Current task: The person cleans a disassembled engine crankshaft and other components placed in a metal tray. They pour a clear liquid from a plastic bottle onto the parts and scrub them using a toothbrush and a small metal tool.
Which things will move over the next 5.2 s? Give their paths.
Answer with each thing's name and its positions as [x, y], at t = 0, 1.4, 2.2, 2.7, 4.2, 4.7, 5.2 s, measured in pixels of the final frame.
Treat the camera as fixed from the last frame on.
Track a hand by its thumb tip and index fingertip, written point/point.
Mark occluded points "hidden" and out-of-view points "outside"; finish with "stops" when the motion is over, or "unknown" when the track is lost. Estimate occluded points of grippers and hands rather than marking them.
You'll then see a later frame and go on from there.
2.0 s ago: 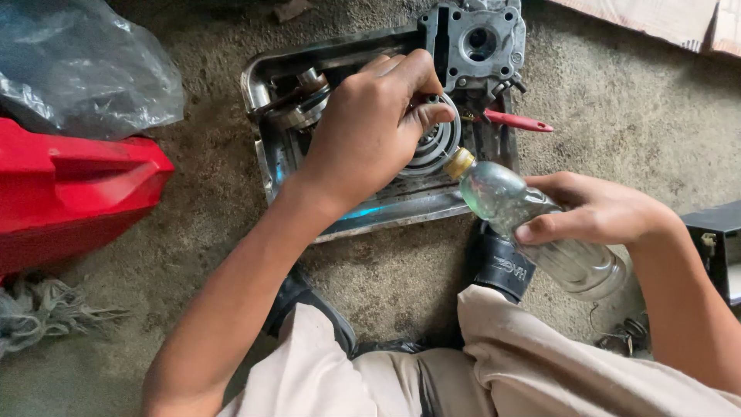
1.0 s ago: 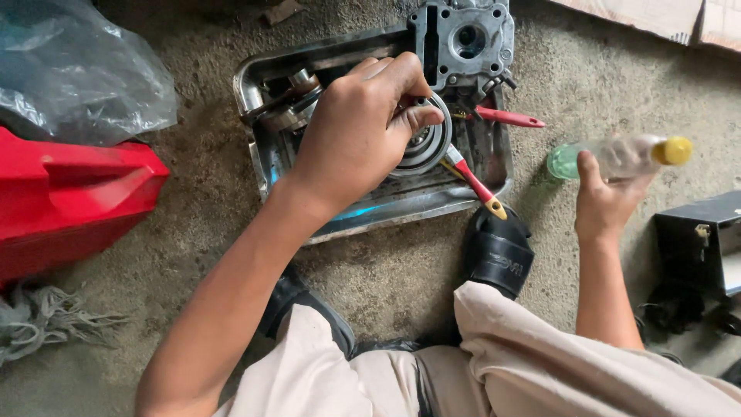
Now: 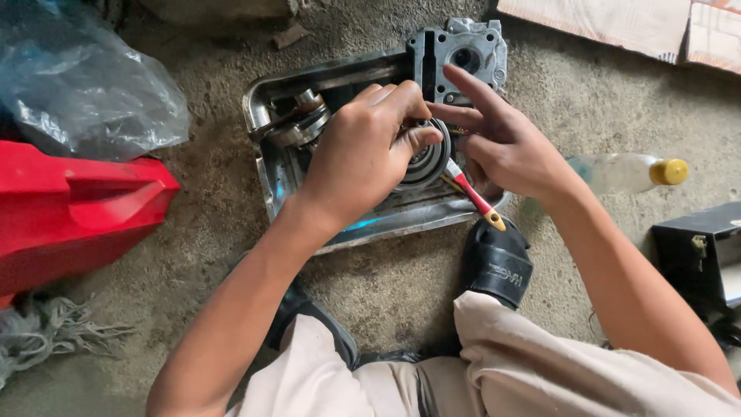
steel crankshaft with round bearing: [412, 151] [407, 138] [417, 136] [422, 146] [414, 138] [410, 131] [416, 139]
left hand: [442, 138]/[416, 116] [428, 110]/[400, 93] [442, 115]/[414, 92] [449, 128]/[421, 112] [448, 122]/[422, 102] [434, 104]/[404, 89] [442, 124]/[416, 106]
right hand: [468, 154]/[448, 73] [478, 218]/[461, 147] [479, 165]/[496, 67] [493, 173]/[497, 75] [478, 209]/[461, 136] [486, 296]/[433, 215] [467, 126]/[466, 42]

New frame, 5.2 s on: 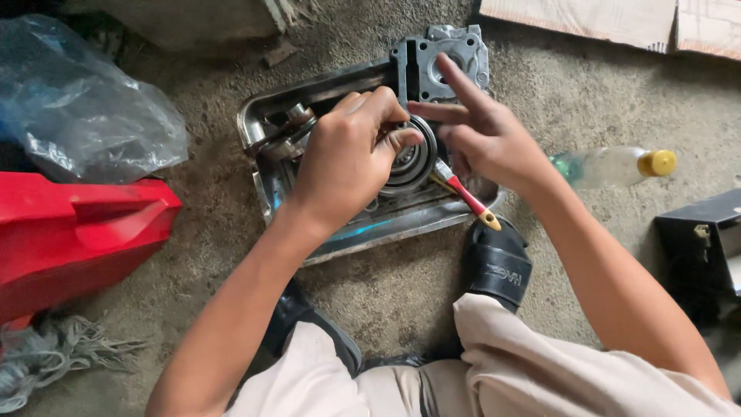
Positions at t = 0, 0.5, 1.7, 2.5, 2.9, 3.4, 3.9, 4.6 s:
clear plastic bottle with yellow cap: [607, 167] [607, 167] [594, 164] [516, 235] [515, 235] [517, 235] [541, 247] [533, 228]
right hand: [452, 135]/[445, 55] [468, 191]/[453, 116] [560, 168]/[594, 153] [502, 233]/[498, 206] [498, 231]/[499, 203] [504, 233]/[502, 201] [523, 237]/[512, 218] [513, 213]/[517, 199]

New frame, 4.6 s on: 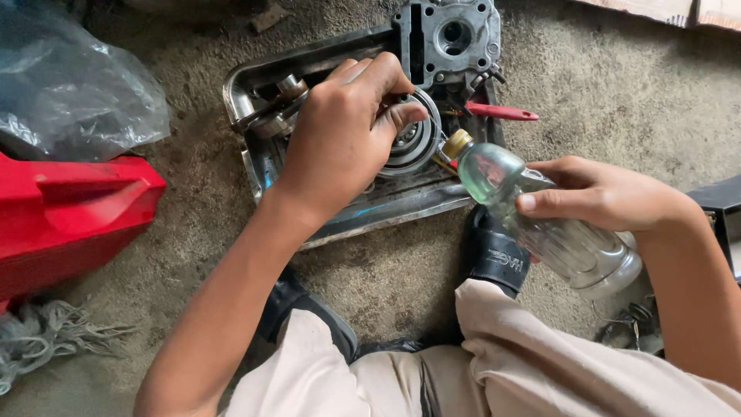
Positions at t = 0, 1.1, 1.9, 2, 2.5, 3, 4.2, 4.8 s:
clear plastic bottle with yellow cap: [542, 215] [503, 237] [629, 132] [630, 133] [615, 143] [623, 139] stops
steel crankshaft with round bearing: [401, 131] [401, 131] [385, 127] [382, 126] [377, 127] [394, 138] [398, 131] [402, 129]
left hand: [427, 111]/[396, 91] [425, 119]/[402, 98] [394, 103]/[385, 83] [386, 99]/[379, 78] [376, 102]/[384, 78] [411, 127]/[411, 105] [426, 115]/[392, 97] [431, 123]/[401, 104]
right hand: [520, 199]/[523, 183] [480, 238]/[472, 216] [598, 150]/[643, 117] [601, 152]/[652, 125] [583, 161]/[637, 132] [476, 169]/[483, 97] [437, 280]/[395, 243] [480, 135]/[463, 76]

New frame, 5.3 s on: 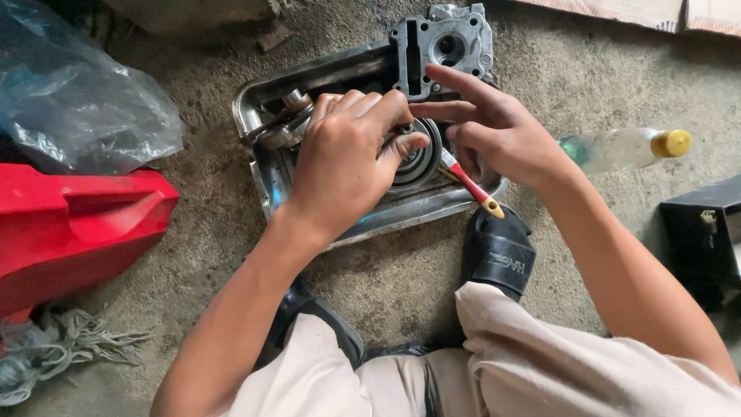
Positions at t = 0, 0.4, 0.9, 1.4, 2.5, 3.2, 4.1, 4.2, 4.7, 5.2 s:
left hand: [429, 141]/[401, 122] [433, 147]/[403, 130] [429, 144]/[400, 124] [428, 145]/[402, 121] [429, 115]/[392, 101] [428, 129]/[392, 116] [428, 130]/[402, 118] [430, 133]/[403, 119] [422, 137]/[394, 126] [421, 135]/[394, 121]
right hand: [459, 136]/[432, 69] [458, 134]/[427, 70] [456, 139]/[415, 79] [452, 136]/[414, 82] [509, 292]/[438, 238] [460, 364]/[400, 356] [472, 162]/[466, 102] [462, 151]/[457, 80] [451, 274]/[408, 202] [467, 182]/[449, 141]

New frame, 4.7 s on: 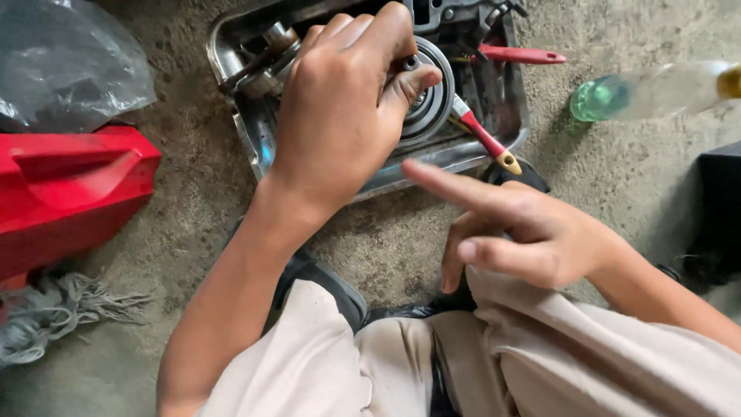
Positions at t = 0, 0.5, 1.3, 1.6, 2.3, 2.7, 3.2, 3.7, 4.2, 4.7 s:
clear plastic bottle with yellow cap: [658, 90] [658, 90] [658, 90] [658, 90] [658, 90] [646, 99] [564, 211] [543, 205] [549, 135] [599, 152]
steel crankshaft with round bearing: [405, 91] [396, 94] [393, 92] [392, 94] [392, 102] [393, 104] [394, 100] [400, 108] [398, 106] [387, 113]
left hand: [433, 76]/[396, 60] [433, 73]/[396, 52] [417, 74]/[385, 52] [421, 73]/[388, 50] [429, 89]/[386, 72] [439, 91]/[397, 67] [435, 79]/[396, 53] [443, 83]/[410, 58] [442, 83]/[403, 57] [424, 97]/[386, 75]
right hand: [463, 248]/[414, 161] [487, 134]/[468, 81] [481, 112]/[483, 7] [503, 143]/[488, 47] [560, 151]/[564, 144] [607, 128]/[716, 101] [549, 227]/[527, 173] [518, 207]/[505, 175] [534, 186]/[523, 119] [577, 170]/[607, 109]

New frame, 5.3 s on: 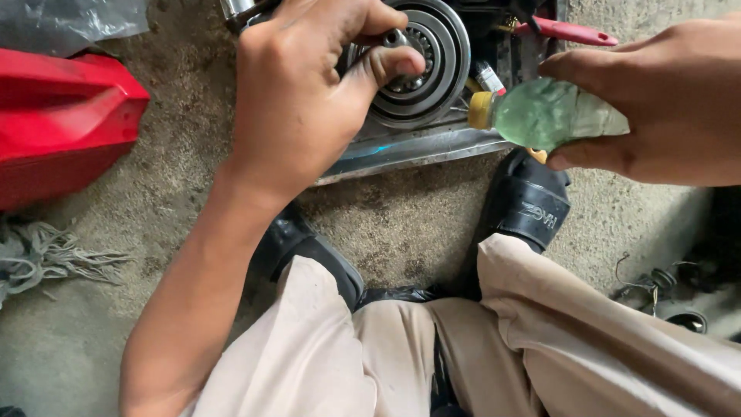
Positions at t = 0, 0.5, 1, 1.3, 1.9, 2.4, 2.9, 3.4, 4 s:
clear plastic bottle with yellow cap: [573, 114] [531, 113] [530, 114] [532, 108] [529, 108] [541, 114] [585, 82] outside outside
steel crankshaft with round bearing: [405, 61] [410, 58] [419, 55] [418, 53] [415, 62] [436, 60] [421, 33] [407, 8] outside
left hand: [409, 59]/[382, 29] [411, 49]/[380, 26] [436, 35]/[386, 31] [437, 35]/[379, 46] [443, 86]/[393, 57] [465, 54]/[455, 28] unknown
right hand: [563, 167]/[550, 78] [540, 167]/[528, 76] [540, 167]/[532, 86] [544, 162]/[536, 82] [542, 165]/[537, 85] [548, 170]/[543, 93] [550, 154]/[536, 60] [646, 98]/[729, 38] [650, 127]/[726, 105]

